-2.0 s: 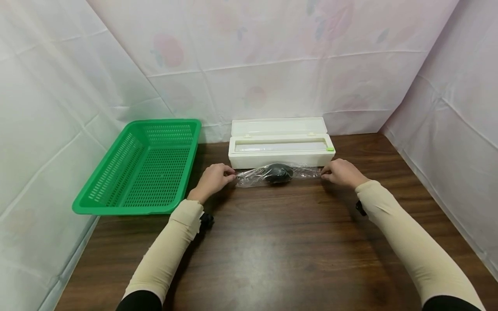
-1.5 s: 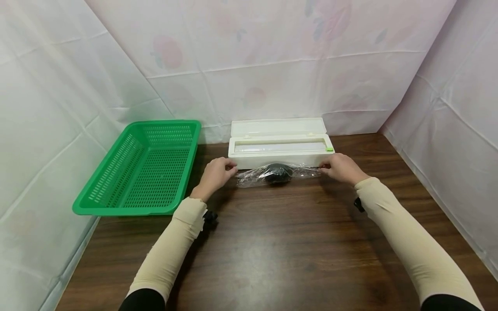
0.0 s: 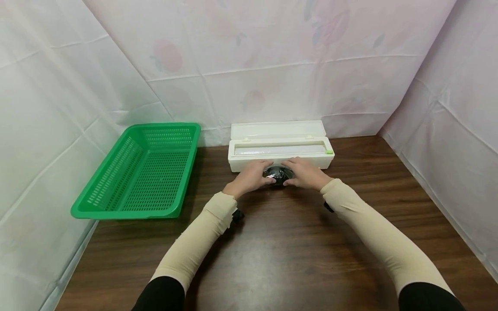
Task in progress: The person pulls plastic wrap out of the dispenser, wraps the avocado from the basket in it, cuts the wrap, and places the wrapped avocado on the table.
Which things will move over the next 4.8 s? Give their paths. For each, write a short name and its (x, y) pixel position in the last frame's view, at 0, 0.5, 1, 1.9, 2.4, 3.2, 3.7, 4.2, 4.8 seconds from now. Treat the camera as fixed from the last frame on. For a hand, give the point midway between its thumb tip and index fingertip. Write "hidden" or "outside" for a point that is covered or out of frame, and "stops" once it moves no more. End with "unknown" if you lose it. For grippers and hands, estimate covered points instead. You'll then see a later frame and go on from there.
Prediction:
clear plastic wrap sheet: (276, 175) (276, 174) (277, 175) (277, 173) (277, 174) (285, 181) (287, 184) stops

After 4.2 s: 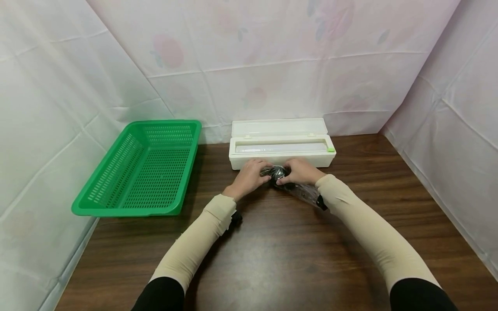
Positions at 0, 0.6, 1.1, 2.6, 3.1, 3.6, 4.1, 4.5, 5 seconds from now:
dark avocado: (279, 175) (281, 175) (279, 168) (277, 168) (280, 163) (277, 167) (276, 168) stops
clear plastic wrap sheet: (289, 183) (291, 185) (289, 183) (284, 183) (285, 180) (281, 181) (279, 182) stops
left hand: (266, 172) (264, 168) (261, 165) (257, 148) (263, 159) (264, 162) stops
right hand: (274, 180) (275, 175) (272, 168) (274, 167) (277, 163) (274, 165) stops

